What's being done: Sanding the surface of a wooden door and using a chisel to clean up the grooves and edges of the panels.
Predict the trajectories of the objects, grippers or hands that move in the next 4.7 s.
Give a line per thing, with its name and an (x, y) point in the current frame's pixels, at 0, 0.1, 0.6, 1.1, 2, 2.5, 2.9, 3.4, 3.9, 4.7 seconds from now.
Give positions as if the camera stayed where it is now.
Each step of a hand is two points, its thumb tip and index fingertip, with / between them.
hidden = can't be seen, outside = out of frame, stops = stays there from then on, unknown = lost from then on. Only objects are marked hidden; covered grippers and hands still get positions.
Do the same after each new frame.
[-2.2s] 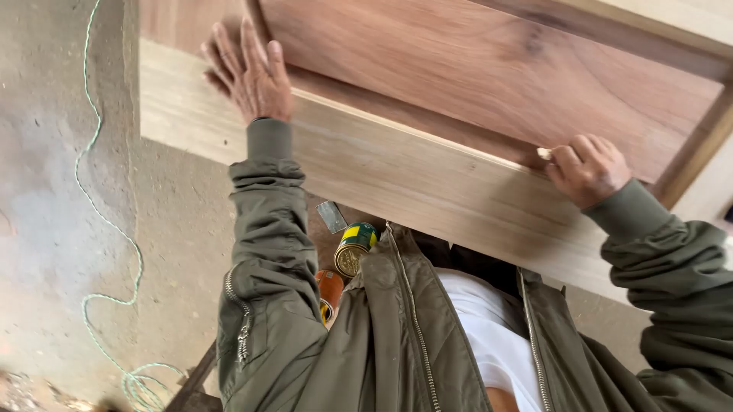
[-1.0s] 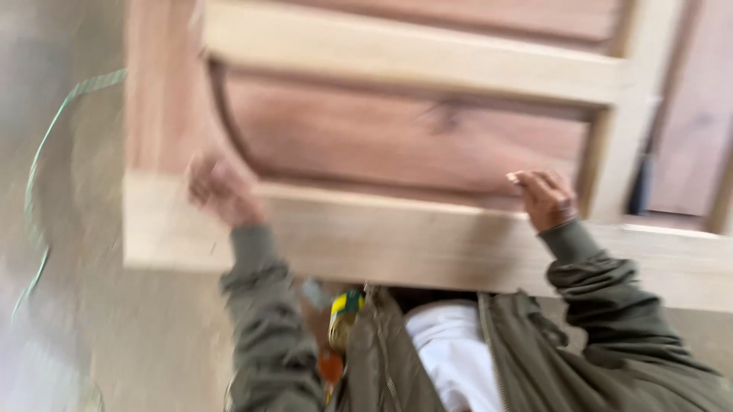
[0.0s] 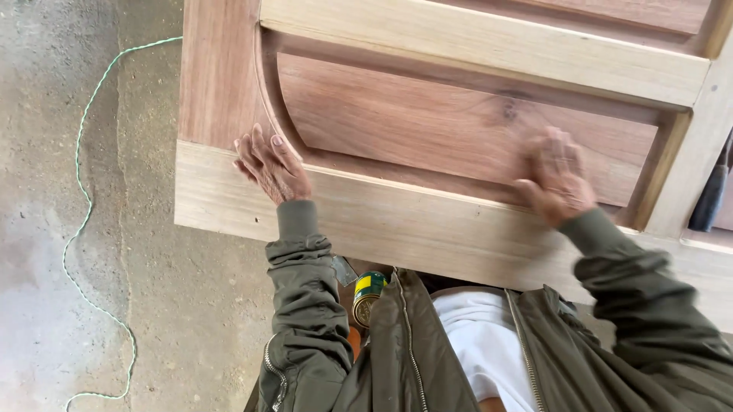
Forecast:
chisel with dark blue handle: (720, 169) (720, 169) (720, 169) (720, 169) (725, 164) outside (664, 162) (600, 126) (607, 132) (625, 123)
left hand: (278, 139)/(256, 125) (280, 138)/(258, 124) (280, 138)/(260, 123) (304, 125)/(266, 114) (654, 138)/(636, 93) (685, 147)/(697, 106) (676, 121)/(667, 110) (650, 109)/(654, 105) (646, 124)/(645, 115) (677, 108)/(675, 109)
right hand: (514, 192)/(526, 148) (527, 182)/(557, 141) (365, 134)/(367, 83) (407, 159)/(421, 108) (717, 194)/(732, 185) outside (645, 182)/(658, 158) (587, 125)/(601, 123) (638, 118)/(632, 111) (643, 117)/(636, 116)

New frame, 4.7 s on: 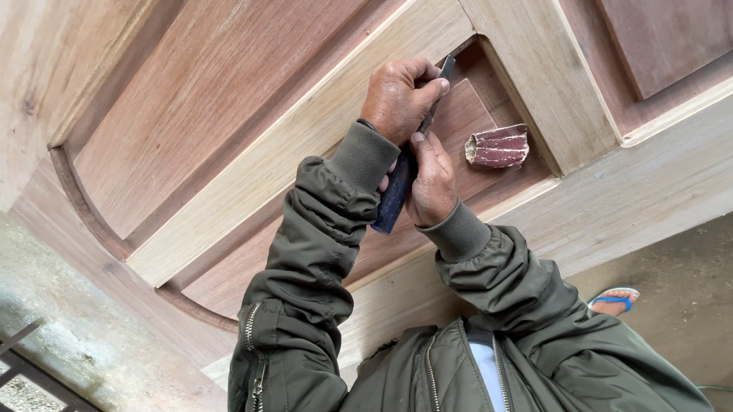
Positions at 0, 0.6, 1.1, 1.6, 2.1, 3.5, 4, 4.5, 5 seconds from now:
chisel with dark blue handle: (413, 142) (412, 137) (405, 140) (412, 136) (423, 157) (585, 51) (575, 53) (572, 32) (570, 17)
left hand: (443, 85)/(440, 93) (444, 82)/(439, 91) (440, 83)/(436, 93) (445, 80)/(440, 89) (456, 91)/(447, 98) (506, 46)/(503, 55) (502, 43)/(497, 54) (500, 38)/(496, 50) (494, 37)/(489, 49)
right hand: (415, 133)/(406, 142) (416, 127)/(403, 140) (411, 130)/(401, 140) (414, 126)/(408, 140) (432, 142)/(418, 152) (629, 61)/(577, 34) (624, 55)/(573, 33) (630, 23)/(577, 11) (623, 11)/(571, 4)

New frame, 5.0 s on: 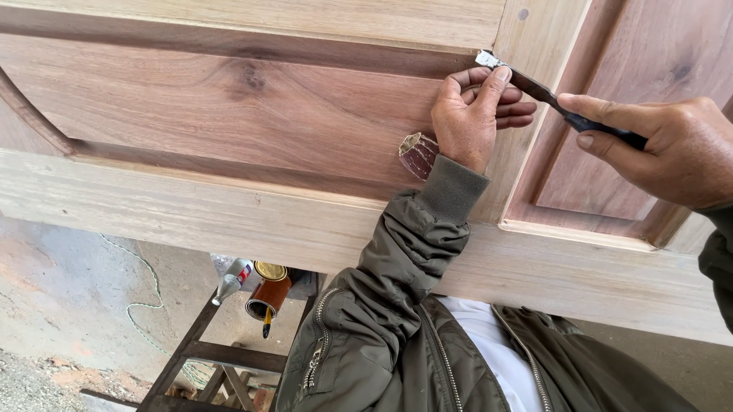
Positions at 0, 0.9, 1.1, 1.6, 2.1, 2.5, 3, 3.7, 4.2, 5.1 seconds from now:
chisel with dark blue handle: (562, 109) (559, 109) (546, 105) (557, 121) (554, 117) (511, 116) (551, 124) (547, 118) (521, 129) (538, 143)
left hand: (502, 69)/(490, 75) (499, 69)/(490, 77) (487, 69)/(486, 75) (506, 76)/(502, 85) (500, 72)/(497, 81) (459, 82)/(454, 91) (505, 74)/(498, 83) (491, 71)/(488, 80) (439, 87)/(438, 92) (514, 101)/(486, 68)
right hand: (585, 137)/(566, 99) (580, 139)/(561, 96) (569, 135)/(543, 91) (580, 155)/(563, 107) (575, 147)/(560, 104) (536, 145)/(516, 105) (574, 155)/(557, 112) (573, 142)/(552, 104) (554, 160)/(521, 123) (549, 183)/(541, 134)

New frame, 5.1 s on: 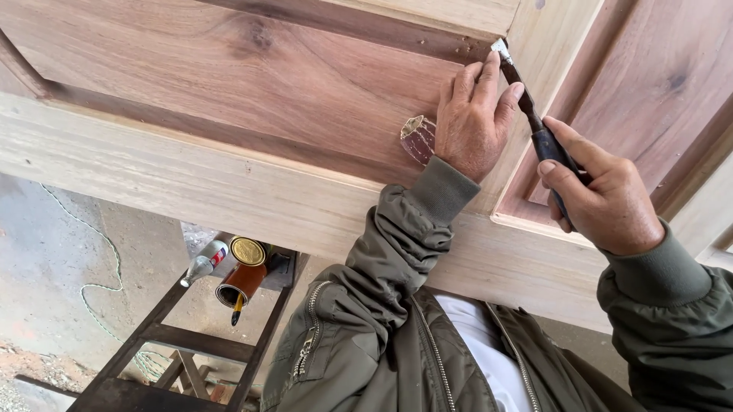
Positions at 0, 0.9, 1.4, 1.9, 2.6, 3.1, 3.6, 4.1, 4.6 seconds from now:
chisel with dark blue handle: (538, 130) (570, 102) (511, 113) (623, 169) (546, 165) (551, 184) (522, 180) (521, 155) (470, 124)
left hand: (518, 88)/(494, 53) (531, 75)/(488, 41) (447, 82)/(429, 62) (468, 50)/(475, 24) (473, 128)/(501, 70) (488, 114)/(491, 50) (481, 101)/(485, 52) (441, 108)/(419, 31) (361, 63)/outside
right hand: (546, 167)/(542, 121) (591, 132)/(566, 89) (537, 144)/(520, 94) (612, 213)/(627, 167) (526, 209)/(552, 169) (537, 224)/(569, 181) (511, 214)/(535, 172) (517, 192)/(534, 145) (474, 161)/(481, 112)

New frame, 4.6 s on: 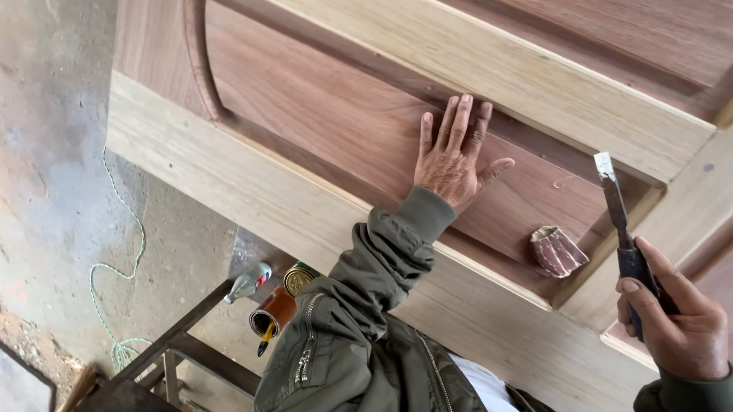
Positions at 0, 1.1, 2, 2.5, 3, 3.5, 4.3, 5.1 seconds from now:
folded maroon sandpaper: (558, 251) hidden hidden hidden (583, 230) (512, 209) (407, 177) (266, 118)
chisel with dark blue handle: (626, 248) (408, 145) (296, 56) (444, 99) (631, 224) (581, 211) (392, 158) (250, 96)
left hand: (513, 164)/(486, 105) (289, 23)/outside outside (259, 50)/(239, 20) (379, 299)/(389, 297) (397, 324)/(401, 319) (262, 174)/(242, 138) (209, 82)/(241, 64)
right hand: (627, 283)/(640, 241) (410, 177)/(415, 137) (309, 90)/(298, 46) (423, 139)/(433, 127) (579, 249)/(600, 220) (557, 236)/(571, 233) (370, 184)/(374, 183) (236, 113)/(246, 103)

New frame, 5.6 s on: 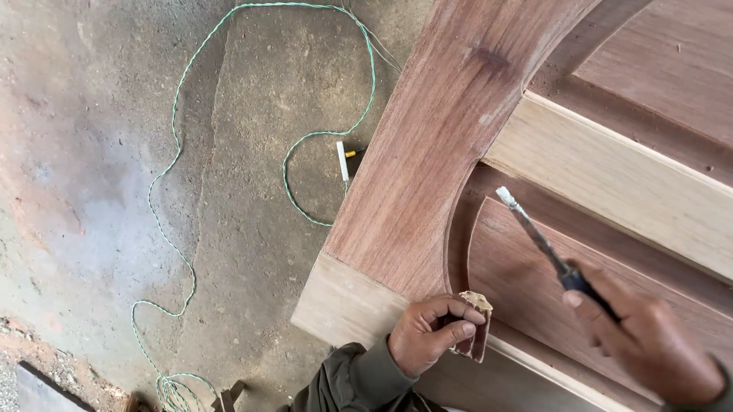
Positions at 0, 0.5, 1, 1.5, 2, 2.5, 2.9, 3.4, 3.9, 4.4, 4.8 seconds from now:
folded maroon sandpaper: (473, 325) (463, 333) (478, 350) (486, 356) (490, 363) (498, 371) (505, 375) (506, 383) (511, 387) (510, 387) (496, 329)
chisel with dark blue handle: (566, 272) (562, 238) (575, 241) (589, 262) (553, 234) (564, 236) (574, 263) (551, 236) (562, 232) (558, 232) (579, 274)
left hand: (472, 327)/(479, 322) (463, 335)/(469, 334) (476, 352)/(482, 349) (485, 361)/(489, 359) (487, 364)/(495, 360) (495, 373)/(503, 369) (501, 379)/(511, 375) (504, 382)/(511, 380) (509, 388)/(517, 388) (508, 389)/(516, 387) (500, 339)/(512, 313)
right hand: (576, 303)/(557, 266) (579, 248)/(544, 248) (593, 250)/(602, 292) (611, 277)/(571, 271) (571, 250)/(557, 274) (581, 245)/(552, 262) (591, 286)/(573, 270) (573, 262)/(553, 252) (576, 252)/(565, 273) (571, 257)/(554, 241) (587, 306)/(573, 264)

